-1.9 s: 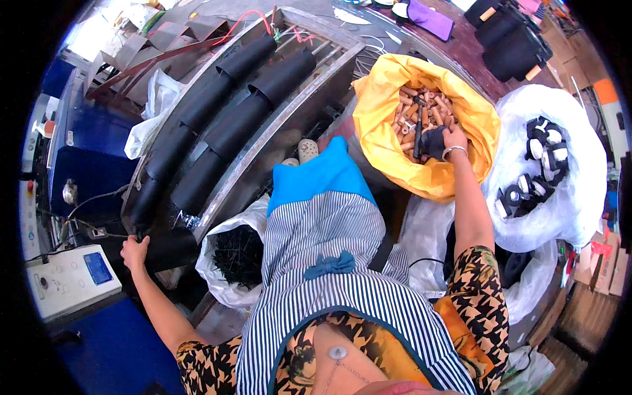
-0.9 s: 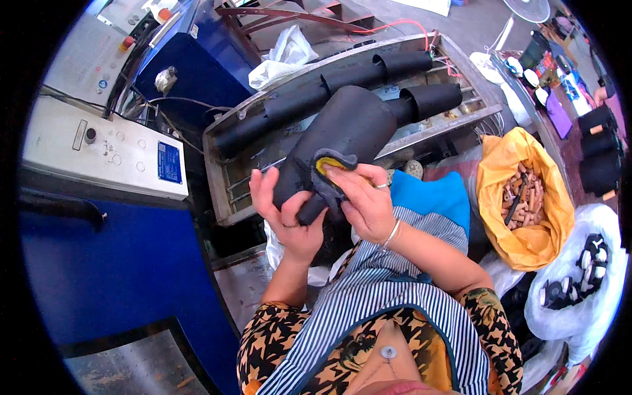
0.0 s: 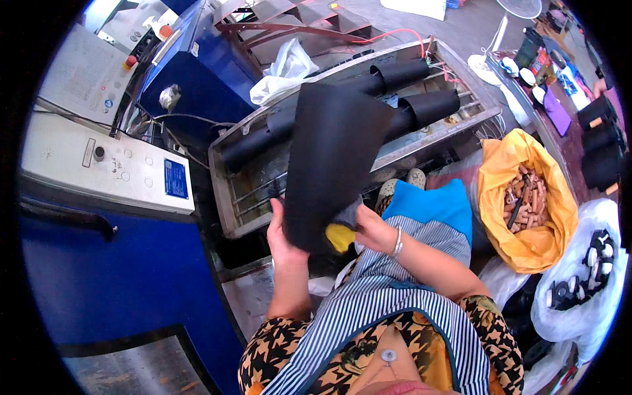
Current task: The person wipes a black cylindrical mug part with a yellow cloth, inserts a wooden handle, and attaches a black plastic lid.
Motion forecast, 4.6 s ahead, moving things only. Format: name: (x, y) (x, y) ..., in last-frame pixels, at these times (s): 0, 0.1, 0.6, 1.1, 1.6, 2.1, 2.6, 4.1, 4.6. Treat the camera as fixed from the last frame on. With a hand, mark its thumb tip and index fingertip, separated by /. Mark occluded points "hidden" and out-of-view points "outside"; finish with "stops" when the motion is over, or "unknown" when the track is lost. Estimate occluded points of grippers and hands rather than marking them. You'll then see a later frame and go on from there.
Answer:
black cylindrical mug body: (333, 158) (331, 179) (347, 183) (420, 147) (425, 199) (436, 208) (450, 214) (436, 221) (334, 219)
yellow and grey cloth: (342, 230) (360, 230) (414, 116) (440, 174) (513, 231) (513, 231) (513, 231) (506, 229) (500, 194)
wooden handle: hidden hidden hidden hidden hidden (530, 203) (442, 215) (425, 208) (312, 163)
left hand: (274, 199)/(293, 188) (287, 209)/(304, 202) (328, 189)/(348, 186) (376, 188)/(364, 165) (382, 207)/(375, 192) (389, 208)/(385, 201) (389, 187)/(402, 211) (392, 238)/(385, 220) (331, 202)/(333, 194)
right hand: (349, 208)/(329, 201) (357, 215)/(336, 200) (439, 120)/(388, 112) (450, 159)/(466, 144) (525, 216)/(528, 217) (525, 209)/(534, 200) (443, 222)/(444, 210) (507, 224)/(511, 225) (498, 182)/(496, 175)

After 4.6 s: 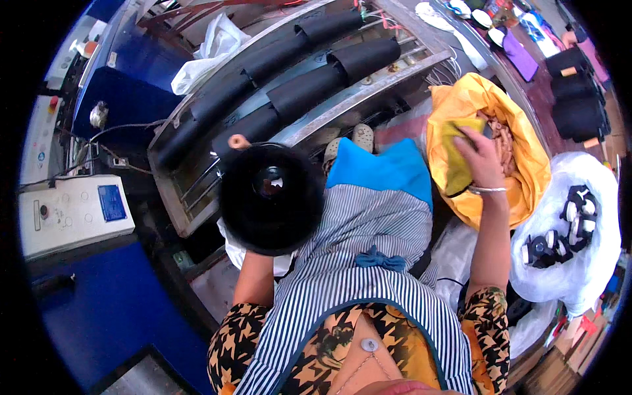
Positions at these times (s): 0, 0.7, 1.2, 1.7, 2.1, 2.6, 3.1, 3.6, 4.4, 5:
black cylindrical mug body: (271, 197) (324, 166) (327, 161) (364, 158) (375, 155) (374, 157) (376, 146) (349, 140) (377, 201) (411, 119)
yellow and grey cloth: (458, 153) (324, 123) (495, 167) stops
wooden handle: (238, 142) (316, 116) (316, 114) (335, 115) (344, 113) (344, 114) (351, 108) (329, 106) (342, 190) (358, 140)
small hammer: (482, 154) (482, 154) (486, 146) (500, 144) (403, 88) (438, 77) (485, 146) (470, 169) stops
left hand: (264, 181)/(267, 171) (300, 139)/(315, 133) (310, 137)/(325, 135) (315, 144)/(327, 142) (319, 141)/(334, 140) (320, 142)/(333, 141) (316, 137)/(329, 140) (307, 136)/(319, 138) (320, 214)/(320, 173) (369, 156)/(371, 155)
right hand: (456, 138)/(453, 129) (325, 120)/(328, 114) (482, 163)/(492, 162) (489, 166)/(490, 163) (418, 120)/(417, 109) (409, 116)/(408, 106) (479, 163)/(489, 155) (357, 128)/(353, 123) (545, 240)/(545, 239) (545, 231)/(544, 232)

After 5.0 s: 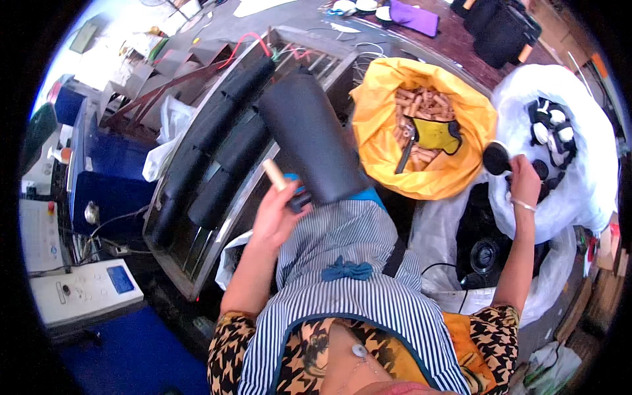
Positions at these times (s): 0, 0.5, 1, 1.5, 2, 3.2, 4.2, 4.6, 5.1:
black cylindrical mug body: (311, 136) (322, 142) (317, 142) (314, 140) (314, 139) (333, 198) (333, 193) (341, 187) (330, 181)
wooden handle: (275, 175) (296, 176) (297, 177) (298, 179) (284, 179) (280, 200) (303, 184) (282, 177) (271, 185)
small black lid with white rim: (497, 158) (371, 172) (362, 163) (366, 153) (357, 149) hidden hidden hidden hidden
left hand: (289, 184)/(292, 181) (312, 174)/(319, 174) (313, 170)/(323, 171) (317, 169)/(326, 171) (302, 169)/(310, 168) (271, 215)/(268, 201) (285, 209)/(276, 196) (261, 199)/(257, 187) (247, 209)/(237, 188)
right hand: (514, 162)/(514, 164) (392, 157)/(398, 151) (382, 180)/(369, 144) (369, 173)/(380, 128) (351, 179)/(375, 138) (482, 240)/(492, 232) (407, 143)/(391, 142) (401, 174)/(391, 146) (394, 169)/(389, 142)

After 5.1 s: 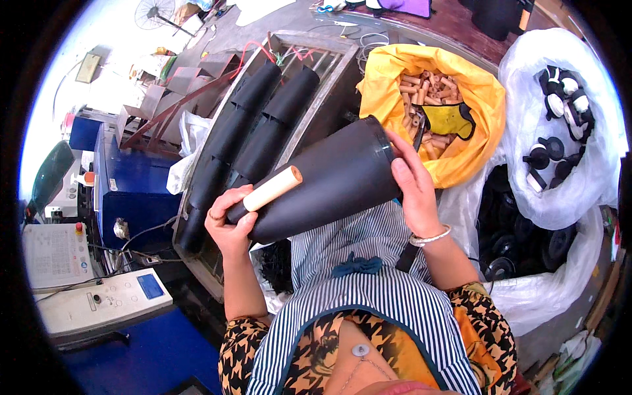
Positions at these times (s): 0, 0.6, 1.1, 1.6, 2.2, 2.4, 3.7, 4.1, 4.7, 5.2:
black cylindrical mug body: (321, 183) (305, 210) (330, 207) (325, 228) (396, 124) (463, 19) outside stops
wooden handle: (273, 189) (265, 163) (367, 255) (341, 204) (464, 76) (487, 51) hidden hidden hidden hidden
small black lid with white rim: hidden hidden (280, 239) (364, 126) (465, 4) outside hidden hidden hidden hidden
wide black plastic base cap: (383, 153) (377, 196) hidden hidden hidden hidden hidden hidden hidden hidden
purple and grey cloth: (405, 7) (405, 7) (405, 7) (405, 7) (405, 7) (405, 7) outside (365, 115) (310, 153) (310, 172)
left hand: (254, 212)/(243, 194) (245, 176)/(258, 175) (332, 264)/(332, 263) (327, 224)/(310, 204) (317, 155)/(293, 132) (326, 183)/(320, 168) (318, 194)/(311, 185) (322, 139)/(307, 115) (281, 186)/(294, 175) (271, 181)/(283, 166)
right hand: (395, 163)/(389, 134) (384, 261)/(369, 207) (383, 152)/(369, 154) (348, 211)/(348, 189) (435, 92)/(439, 95) (491, 31)/(491, 36) outside (334, 74)/(333, 92) (311, 140)/(311, 127) (311, 176)/(310, 163)

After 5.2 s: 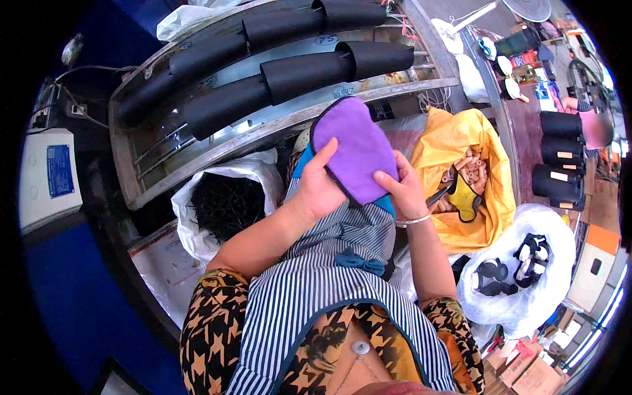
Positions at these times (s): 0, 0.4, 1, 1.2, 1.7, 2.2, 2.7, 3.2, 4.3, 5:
purple and grey cloth: (354, 150) (341, 136) (338, 112) (345, 111) (342, 107) (352, 105) (348, 99) (346, 107) (338, 105) (338, 105)
black cylindrical mug body: hidden hidden (184, 253) (184, 253) (184, 253) (170, 262) (198, 265) (195, 263) (197, 210) (219, 224)
left hand: (332, 138)/(353, 132) (306, 137)/(303, 135) (320, 125)/(318, 104) (319, 128)/(326, 107) (308, 118)/(315, 99) (191, 249)/(183, 247) (176, 262)/(162, 261) (198, 269)/(189, 265) (166, 226)/(177, 218) (197, 223)/(208, 211)
right hand: (376, 171)/(377, 154) (374, 121)/(374, 111) (364, 98)/(367, 88) (368, 98)/(370, 89) (369, 95)/(377, 81) (340, 125)/(330, 102) (340, 101)/(335, 87) (331, 100)/(327, 93) (236, 249)/(208, 226) (241, 250)/(208, 238)

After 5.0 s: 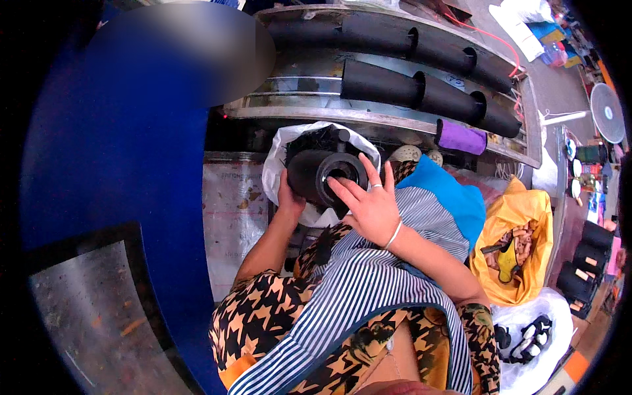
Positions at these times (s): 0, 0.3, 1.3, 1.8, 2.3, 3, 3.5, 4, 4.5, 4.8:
yellow and grey cloth: (508, 262) (508, 262) (508, 262) (508, 262) (508, 262) (508, 262) (508, 262) (508, 262) (507, 260) (518, 253)
black cylindrical mug body: (326, 178) (334, 150) (305, 79) (292, 77) (292, 77) (292, 77) (292, 77) (292, 77) hidden hidden
black cylindrical mug body: (492, 71) (492, 71) (492, 71) (492, 71) (506, 69) (428, 61) (420, 99) (466, 147) (444, 133) (456, 130)
left hand: (283, 168)/(298, 164) (285, 161)/(294, 151) (280, 74)/(273, 63) (458, 57)/(448, 51) (468, 65)/(469, 61) (379, 89)/(388, 84) (370, 129)/(383, 126) (438, 96)/(448, 69) (423, 84)/(420, 60) (423, 80)/(420, 61)
right hand: (347, 210)/(331, 180) (357, 160)/(375, 137) (465, 211)/(470, 202) (461, 217)/(463, 214) (461, 220)/(466, 217) (458, 213)/(459, 212) (416, 137)/(429, 98) (465, 151)/(474, 139) (510, 256)/(506, 257) (526, 258)/(520, 253)

